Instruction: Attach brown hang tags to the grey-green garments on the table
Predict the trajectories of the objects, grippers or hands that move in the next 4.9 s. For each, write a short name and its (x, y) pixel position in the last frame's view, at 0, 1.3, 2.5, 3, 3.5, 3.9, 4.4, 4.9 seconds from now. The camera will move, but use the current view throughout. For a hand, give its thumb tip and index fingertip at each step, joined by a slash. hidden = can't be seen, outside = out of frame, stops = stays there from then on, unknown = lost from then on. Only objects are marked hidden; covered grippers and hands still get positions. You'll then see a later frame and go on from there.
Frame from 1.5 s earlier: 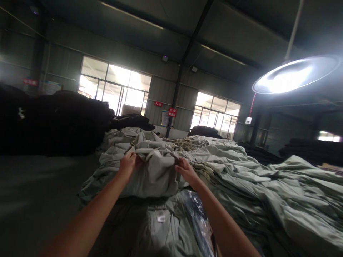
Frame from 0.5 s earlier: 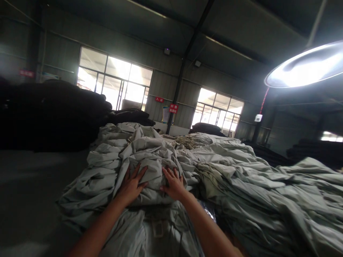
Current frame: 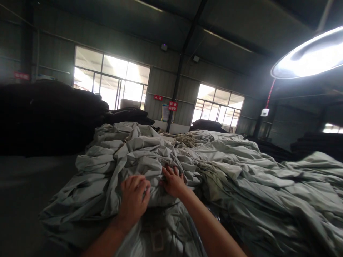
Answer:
grey-green garment: (147, 173) (151, 164) (145, 174) stops
grey-green garment: (158, 236) (158, 236) outside outside outside hidden hidden hidden
left hand: (147, 189)/(150, 187) (155, 188)/(153, 169) (148, 223)/(157, 217) (149, 203)/(159, 203) (153, 222)/(161, 221) outside outside/(230, 248) outside/(239, 252)
right hand: (161, 183)/(162, 167) (153, 179)/(158, 161) (164, 249)/(166, 214) (158, 238)/(152, 218) (187, 232)/(174, 221) (245, 256)/(241, 243) (245, 256)/(241, 252) (242, 228)/(238, 221)

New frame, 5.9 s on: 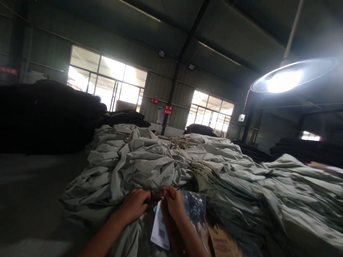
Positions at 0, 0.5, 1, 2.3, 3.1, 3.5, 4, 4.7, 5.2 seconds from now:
grey-green garment: (134, 236) (139, 232) (139, 232) (140, 241) (136, 238) (145, 240) stops
brown hang tag with white barcode label: (167, 226) (166, 232) (165, 238) (160, 236) (161, 234) (164, 233) (164, 233) (165, 234) (164, 236)
left hand: (144, 205)/(150, 204) (151, 198)/(151, 199) (150, 195)/(151, 196) (147, 199)/(153, 198) (157, 187)/(151, 190) (162, 193)/(159, 196) (165, 192)/(160, 195) (163, 188)/(154, 190) (159, 190)/(155, 189)
right hand: (164, 191)/(162, 190) (162, 199)/(162, 199) (166, 207)/(160, 205) (163, 201)/(159, 201) (159, 204)/(156, 205) (167, 192)/(164, 189) (161, 196)/(162, 191) (159, 200)/(159, 196) (155, 201)/(158, 202)

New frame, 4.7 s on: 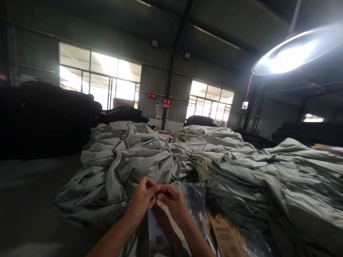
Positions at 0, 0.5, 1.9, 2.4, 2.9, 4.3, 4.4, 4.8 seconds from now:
brown hang tag with white barcode label: (163, 229) (162, 231) (164, 229) (164, 229) (167, 230) (165, 231) (165, 231) (156, 225)
left hand: (160, 184)/(152, 185) (157, 185)/(152, 185) (163, 182)/(162, 201) (155, 191)/(159, 196) (156, 193)/(159, 194) (153, 194)/(151, 202) (150, 194)/(147, 202) (147, 193)/(141, 199)
right hand: (157, 196)/(156, 192) (152, 197)/(156, 197) (164, 190)/(162, 193) (159, 189)/(161, 194) (160, 192)/(161, 196) (155, 197)/(156, 197) (156, 199)/(155, 198) (158, 196)/(163, 194)

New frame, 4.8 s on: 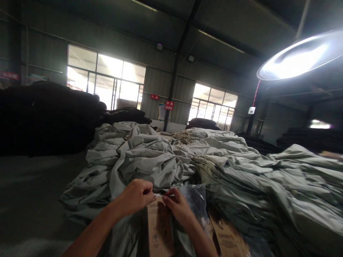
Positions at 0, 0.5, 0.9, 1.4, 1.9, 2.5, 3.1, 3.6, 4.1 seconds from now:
grey-green garment: (133, 237) (133, 237) (152, 230) (150, 234) (150, 233) (155, 256) (153, 188) (152, 163) (149, 157)
brown hang tag with white barcode label: (160, 227) (156, 225) (168, 174) (163, 201) (158, 206) (152, 212) hidden hidden hidden
left hand: (150, 194)/(144, 200) (156, 180)/(153, 192) (148, 198)/(155, 190) (143, 195)/(147, 194) (144, 199)/(147, 185) outside/(148, 232) unknown
right hand: (161, 198)/(166, 196) (171, 198)/(164, 190) (174, 184)/(177, 191) (174, 205)/(164, 198) unknown

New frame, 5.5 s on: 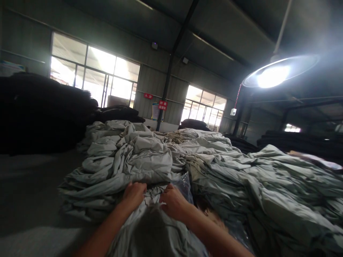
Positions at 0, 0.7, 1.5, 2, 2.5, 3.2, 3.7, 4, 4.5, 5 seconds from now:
grey-green garment: (150, 228) (144, 230) (152, 227) (136, 218) (136, 218) (136, 218) (139, 226) (144, 222) (141, 221) (142, 220)
brown hang tag with white barcode label: hidden hidden hidden (215, 237) (215, 240) (180, 208) (157, 206) (167, 210) (165, 219) (165, 220)
left hand: (141, 195)/(145, 195) (138, 191)/(145, 190) (144, 197)/(150, 197) (196, 210)/(203, 203) (192, 228)/(194, 204) (178, 199)/(177, 188) (151, 186)/(150, 190) (143, 194)/(148, 193) (146, 186)/(148, 188) (149, 187)/(148, 190)
right hand: (163, 204)/(160, 202) (152, 209)/(149, 192) (158, 201)/(154, 195) (207, 200)/(202, 194) (203, 214)/(203, 212) (180, 186)/(179, 184) (159, 183)/(159, 185) (161, 185)/(162, 188) (158, 194)/(157, 194) (164, 192)/(161, 191)

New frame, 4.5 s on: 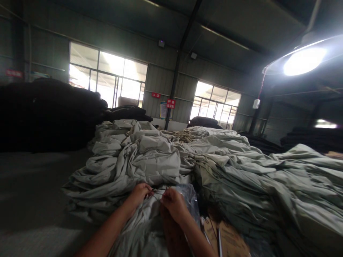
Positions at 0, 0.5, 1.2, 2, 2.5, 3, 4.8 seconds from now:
grey-green garment: (144, 230) (144, 230) (141, 234) (145, 241) (145, 241) (145, 241) outside
brown hang tag with white barcode label: (171, 230) (171, 230) (165, 219) (165, 221) (167, 224) (167, 225) (166, 218)
left hand: (151, 190)/(152, 192) (153, 191)/(152, 194) (157, 182)/(155, 181) (164, 189)/(161, 188) (164, 192)/(163, 192) (166, 185)/(163, 197) (160, 193)/(163, 193)
right hand: (163, 200)/(163, 199) (171, 197)/(167, 196) (164, 193)/(161, 198) (168, 186)/(167, 186) (166, 190)/(166, 187) (170, 187)/(169, 193) (161, 192)/(159, 196)

